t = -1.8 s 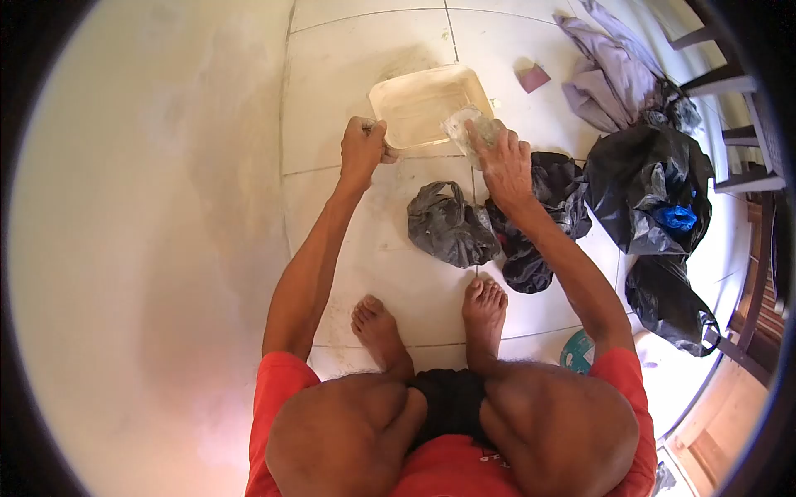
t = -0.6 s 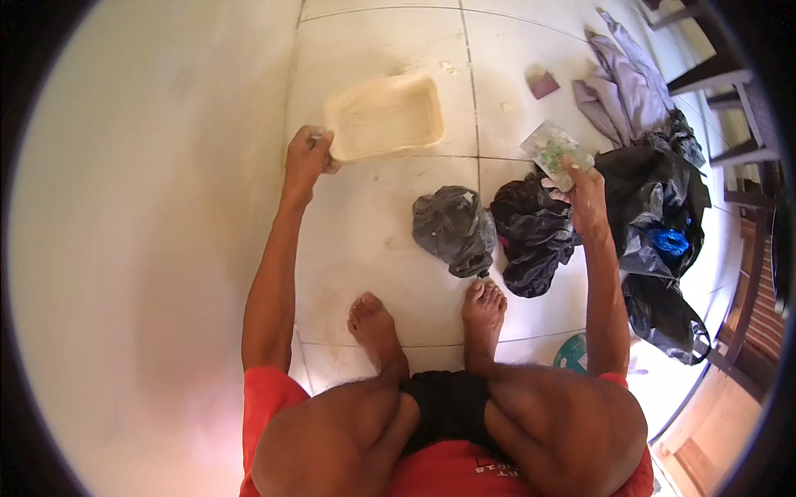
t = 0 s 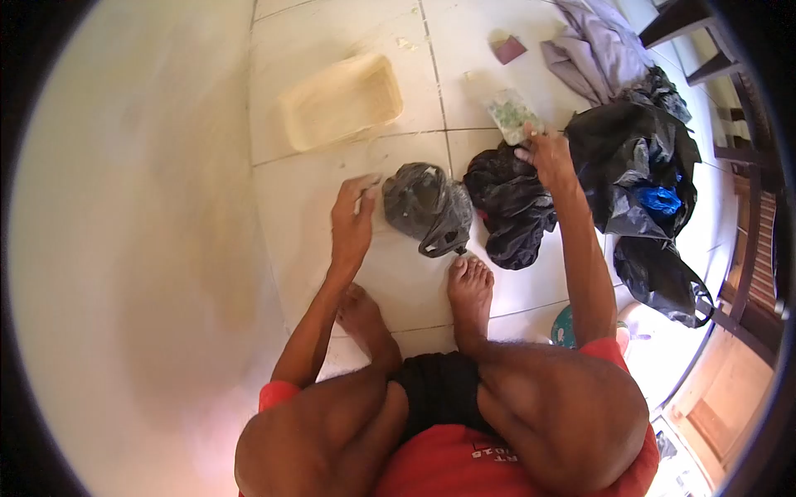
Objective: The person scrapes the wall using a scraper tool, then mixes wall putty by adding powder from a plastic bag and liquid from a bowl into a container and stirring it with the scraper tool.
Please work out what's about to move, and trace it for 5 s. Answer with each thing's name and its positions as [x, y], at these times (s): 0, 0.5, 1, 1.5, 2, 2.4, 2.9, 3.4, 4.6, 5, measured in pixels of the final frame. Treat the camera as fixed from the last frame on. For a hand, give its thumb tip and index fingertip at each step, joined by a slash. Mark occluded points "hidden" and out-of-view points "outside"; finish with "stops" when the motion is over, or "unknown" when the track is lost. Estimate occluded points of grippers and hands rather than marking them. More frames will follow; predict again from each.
flat green-patterned scraper: [512, 117] [491, 100] stops
small black plastic bag of powder: [427, 207] [428, 211] [430, 208] [418, 204] [402, 174] [408, 167] [403, 174] [413, 184] [421, 190] [409, 188]
left hand: [375, 189]/[375, 177] [408, 184]/[406, 171] [375, 251]/[376, 249] [363, 221]/[359, 217] [350, 196]/[345, 169] [356, 194]/[348, 166] [390, 201]/[364, 155] [369, 200]/[366, 186] [391, 188]/[359, 158] [352, 179]/[355, 163]
right hand: [531, 124]/[527, 120] [450, 249]/[443, 228] [517, 188]/[506, 179] [489, 171]/[475, 143] [496, 145]/[492, 119] [400, 187]/[387, 163] [370, 189]/[362, 179] [393, 185]/[381, 174] [404, 146]/[393, 157] [398, 150]/[389, 159]

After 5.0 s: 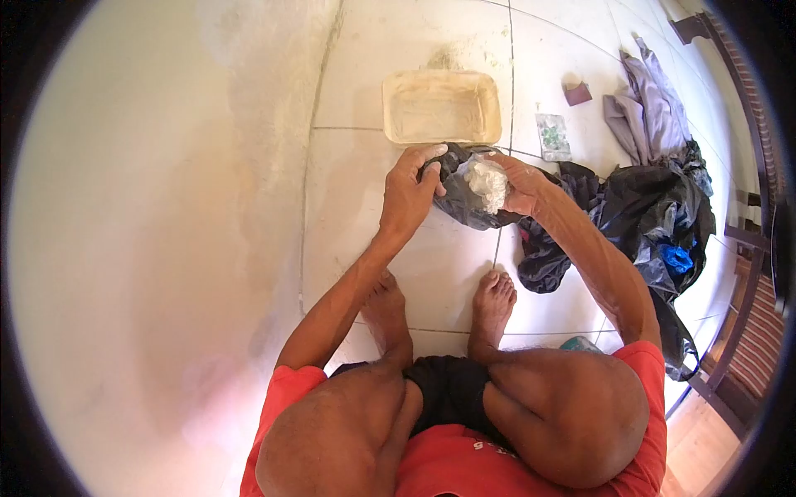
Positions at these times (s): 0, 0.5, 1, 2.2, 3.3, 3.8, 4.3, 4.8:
small black plastic bag of powder: [473, 193] [464, 187] [472, 176] [474, 182] [476, 185] [481, 186] [479, 182] [481, 177]
left hand: [439, 165]/[443, 152] [430, 173]/[434, 154] [432, 179]/[437, 159] [437, 183]/[439, 155] [459, 191]/[460, 158] [457, 181]/[456, 148] [454, 176]/[451, 144] [451, 176]/[449, 145]
right hand: [480, 154]/[468, 160] [486, 142]/[472, 150] [433, 90]/[430, 98] [494, 128]/[483, 127] [474, 197]/[472, 194] [476, 160]/[461, 169] [479, 162]/[465, 172] [499, 124]/[480, 128]

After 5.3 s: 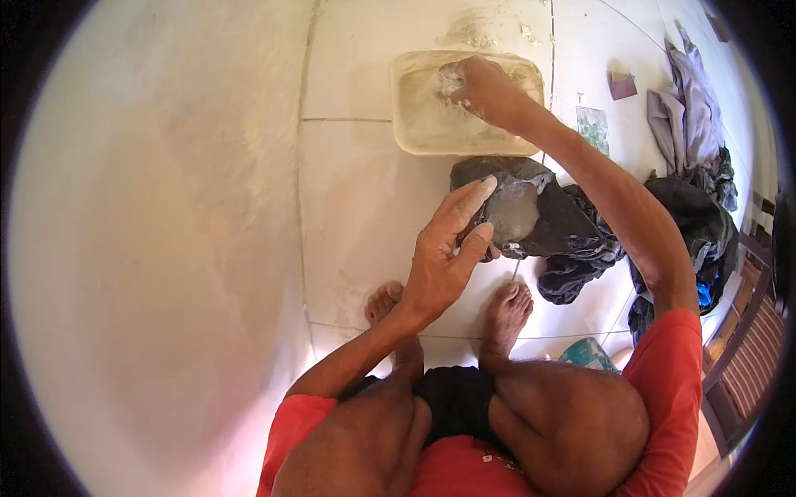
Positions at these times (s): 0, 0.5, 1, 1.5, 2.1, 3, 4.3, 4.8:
cream rectangular plastic container: [463, 107] [463, 107] [463, 107] [463, 107] [463, 107] [463, 107] [473, 99] [498, 163]
small black plastic bag of powder: [512, 209] [517, 210] [524, 217] [545, 221] [675, 90] [647, 73] [650, 55] [650, 55]
left hand: [485, 231]/[489, 184] [497, 242]/[501, 195] [507, 261]/[515, 224] [559, 289]/[574, 246] [727, 123]/[721, 115] [701, 78]/[705, 75] [419, 117]/[412, 127] [455, 195]/[444, 191]
right hand: [447, 92]/[447, 78] [491, 89]/[467, 71] [512, 135]/[501, 114] [615, 236]/[612, 205] [725, 82]/[719, 70] [705, 42]/[696, 34] [549, 141]/[543, 122] [604, 241]/[615, 219]

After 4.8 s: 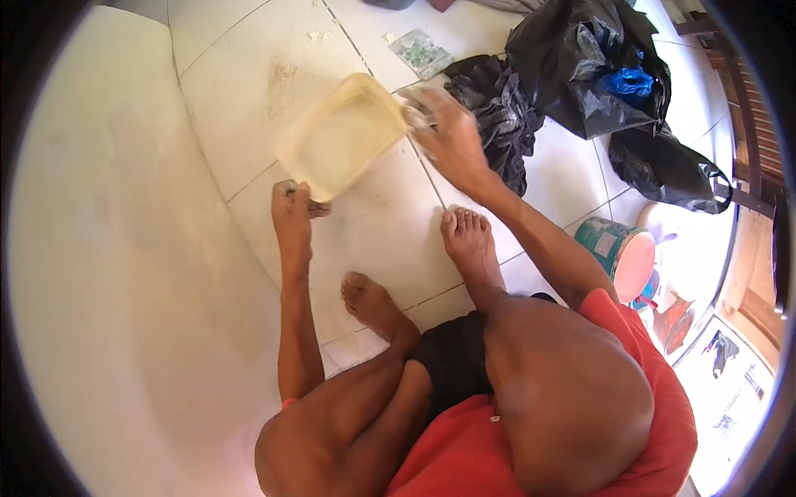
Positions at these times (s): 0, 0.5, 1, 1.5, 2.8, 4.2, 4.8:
cream rectangular plastic container: [345, 137] [482, 169] [558, 222] [527, 234] [534, 246] [462, 249] [359, 193]
translucent plastic bowl with brushes: [663, 234] [663, 234] [663, 234] [663, 234] [677, 236] [652, 228] [501, 100]
left hand: [302, 182]/[303, 185] [437, 196]/[425, 192] [551, 217]/[537, 208] [515, 236]/[504, 227] [535, 251]/[527, 240] [408, 267]/[402, 261] [308, 232]/[307, 231]
right hand: [412, 116]/[411, 93] [559, 272]/[549, 255] [557, 371]/[552, 359] [650, 404]/[647, 387] [700, 290]/[696, 281] [735, 377]/[739, 312] [696, 207]/[654, 171]

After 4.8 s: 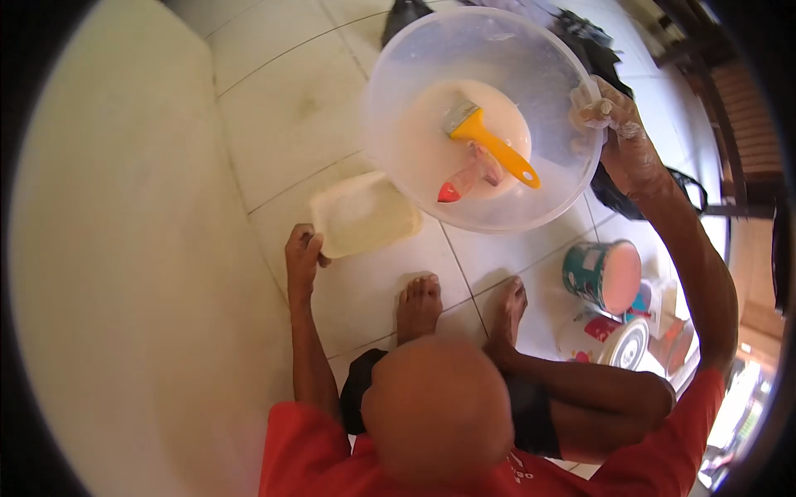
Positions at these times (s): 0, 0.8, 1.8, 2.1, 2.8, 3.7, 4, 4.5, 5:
cream rectangular plastic container: [364, 214] [339, 194] stops
translucent plastic bowl with brushes: [484, 121] [423, 107] [397, 122] [394, 124] [379, 128] [369, 128] stops
left hand: [319, 235]/[318, 236] [438, 210]/[411, 173] [410, 201]/[402, 188] [409, 207]/[402, 190] [402, 209]/[394, 195] [397, 210]/[390, 192] [396, 210]/[388, 191] [396, 209]/[389, 190] [397, 210]/[393, 186]
right hand: [598, 96]/[576, 100] [490, 70]/[478, 70] [424, 80]/[434, 79] [408, 88]/[424, 82] [375, 96]/[395, 86] [369, 104]/[378, 88] [358, 100]/[377, 88] [364, 101]/[378, 85] [355, 101]/[377, 85]

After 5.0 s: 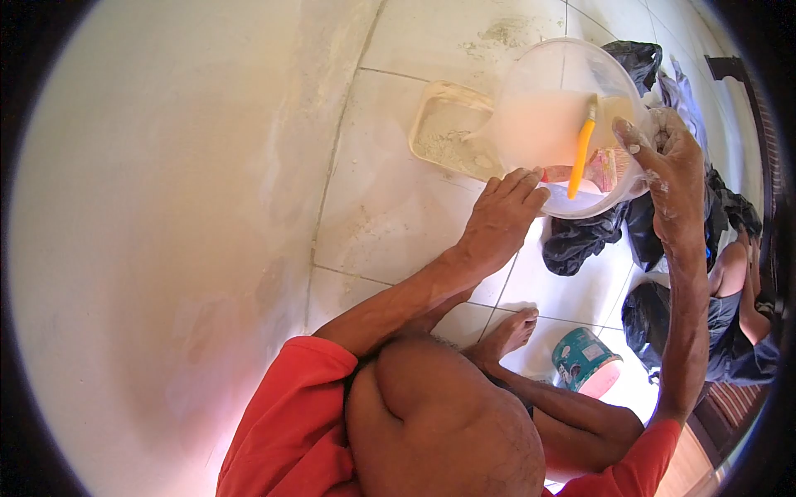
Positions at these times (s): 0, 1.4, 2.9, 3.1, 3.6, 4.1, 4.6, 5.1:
cream rectangular plastic container: [463, 130] [463, 130] [468, 107] [473, 107] [455, 100] [458, 112] stops
translucent plastic bowl with brushes: [571, 128] [682, 229] [626, 300] stops
left hand: [528, 213]/[541, 191] [396, 140]/[388, 127] [427, 132]/[419, 125] [433, 120]/[421, 116] [410, 136]/[399, 129] [415, 141]/[403, 132] [421, 136]/[408, 119] [417, 140]/[406, 130]
right hand: [618, 127]/[629, 124] [750, 308]/[734, 287] [468, 369]/[454, 368] [565, 321]/[545, 318] [552, 204]/[540, 207] [544, 216]/[531, 217] stops

